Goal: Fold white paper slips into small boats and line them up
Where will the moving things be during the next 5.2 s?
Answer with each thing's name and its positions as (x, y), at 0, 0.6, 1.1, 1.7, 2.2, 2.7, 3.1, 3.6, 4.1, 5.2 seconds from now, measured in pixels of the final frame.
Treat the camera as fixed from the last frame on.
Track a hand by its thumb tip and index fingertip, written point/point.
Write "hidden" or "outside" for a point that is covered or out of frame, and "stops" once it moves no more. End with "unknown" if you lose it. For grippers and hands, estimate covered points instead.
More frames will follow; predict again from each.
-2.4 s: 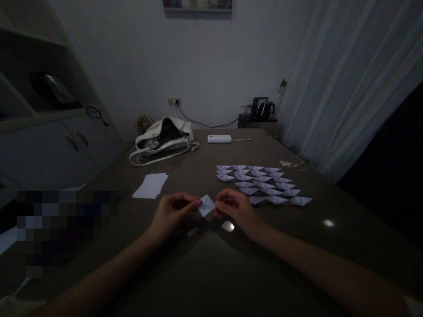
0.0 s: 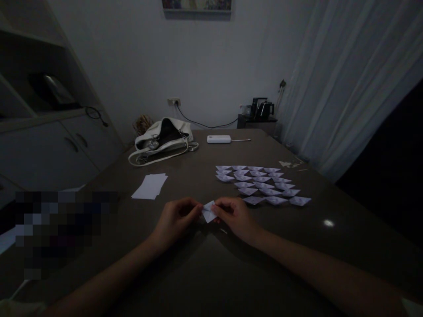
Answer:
left hand: (204, 207)/(203, 214) (208, 208)/(203, 218) (204, 205)/(200, 214) (202, 204)/(200, 213) (202, 204)/(199, 212) (206, 205)/(200, 215) (209, 208)/(203, 219) (205, 204)/(200, 216) (208, 209)/(204, 205) (203, 210)/(204, 202)
right hand: (210, 207)/(210, 215) (207, 210)/(208, 217) (211, 205)/(212, 214) (214, 201)/(215, 212) (212, 205)/(214, 214) (213, 203)/(212, 213) (208, 211)/(210, 222) (212, 206)/(212, 213) (212, 207)/(208, 204) (212, 208)/(209, 201)

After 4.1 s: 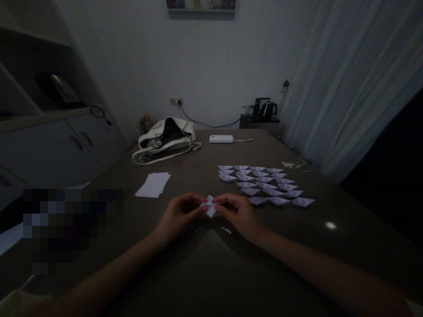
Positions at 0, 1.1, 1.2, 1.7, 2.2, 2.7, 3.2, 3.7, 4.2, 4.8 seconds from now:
right hand: (214, 206)/(211, 202) (214, 206)/(212, 199) (214, 207)/(211, 199) (215, 205)/(212, 203) (214, 205)/(213, 205) (216, 202)/(213, 203) (217, 201)/(215, 206) (221, 197)/(217, 203) (215, 203)/(215, 209) (215, 205)/(215, 210)

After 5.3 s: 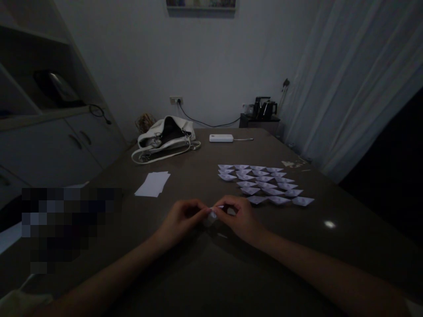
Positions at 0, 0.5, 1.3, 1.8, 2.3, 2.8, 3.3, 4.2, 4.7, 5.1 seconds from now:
right hand: (214, 209)/(213, 213) (216, 202)/(218, 216) (213, 207)/(213, 214) (209, 211)/(211, 216) (210, 216)/(215, 222) (211, 213)/(216, 219) (210, 210)/(215, 208) (208, 219)/(210, 211) stops

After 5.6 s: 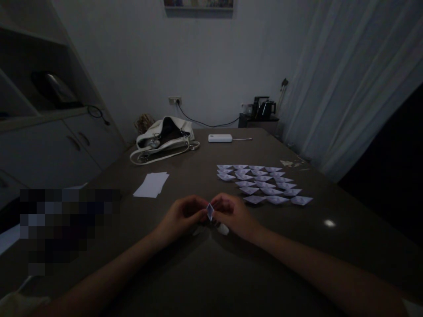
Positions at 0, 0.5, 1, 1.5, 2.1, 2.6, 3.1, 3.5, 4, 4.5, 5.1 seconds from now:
folded white paper boat: (210, 212) (211, 211) (209, 212) (207, 218) (208, 212) (208, 208) (208, 217) (206, 220) (208, 211) (208, 212) (208, 217)
left hand: (210, 212)/(211, 208) (210, 210)/(210, 208) (211, 214)/(210, 207) (210, 211)/(206, 208) (208, 209)/(206, 212) (210, 211)/(206, 220) (209, 211)/(207, 218) (209, 212)/(206, 220) (210, 209)/(203, 217) (206, 207)/(204, 211) (207, 214)/(207, 216)
right hand: (208, 214)/(210, 209) (210, 211)/(209, 205) (211, 211)/(208, 211) (208, 219)/(205, 221) (207, 216)/(209, 219) (208, 213)/(213, 223) (208, 219)/(212, 227) (209, 216)/(212, 228) (209, 214)/(212, 225) (209, 217)/(215, 226) (212, 214)/(211, 215)

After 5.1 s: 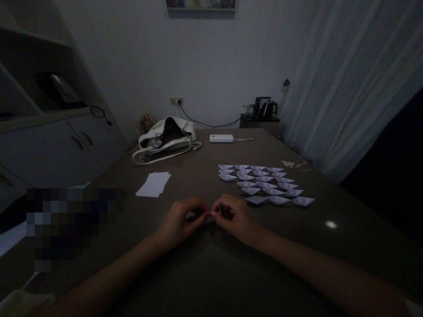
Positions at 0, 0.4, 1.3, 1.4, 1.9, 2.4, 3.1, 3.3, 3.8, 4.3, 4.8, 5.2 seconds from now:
folded white paper boat: (210, 217) (211, 210) (212, 208) (213, 209) (210, 208) (210, 208) (211, 206) (211, 207) stops
left hand: (209, 214)/(209, 215) (205, 205)/(204, 208) (211, 217)/(208, 215) (211, 216)/(208, 214) (208, 215)/(206, 216) (209, 211)/(204, 213) (209, 209)/(204, 208) (210, 211)/(208, 203) (211, 212)/(206, 219) stops
right hand: (214, 213)/(213, 215) (219, 204)/(220, 206) (220, 203)/(222, 206) (221, 203)/(223, 205) (213, 215)/(214, 212) (214, 210)/(218, 212) (212, 209)/(215, 205) (213, 208)/(215, 206) (213, 208)/(214, 206) (212, 211)/(211, 211) (213, 208)/(215, 214) (213, 209)/(215, 215)

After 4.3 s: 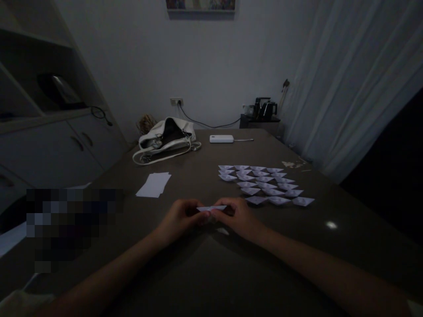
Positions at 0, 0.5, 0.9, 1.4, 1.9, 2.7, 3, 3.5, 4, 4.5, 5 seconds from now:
left hand: (211, 214)/(206, 219) (212, 210)/(206, 218) (211, 213)/(205, 219) (209, 209)/(204, 216) (211, 211)/(207, 217) (207, 206)/(201, 217) (207, 207)/(202, 217) (210, 214)/(206, 219) (209, 211)/(210, 218) (211, 215)/(211, 212) (211, 219)/(209, 212)
right hand: (212, 211)/(211, 212) (213, 208)/(215, 215) (213, 209)/(214, 215) (213, 207)/(217, 217) (214, 206)/(215, 218) (217, 201)/(218, 211) (213, 208)/(217, 217) (209, 213)/(210, 215) stops

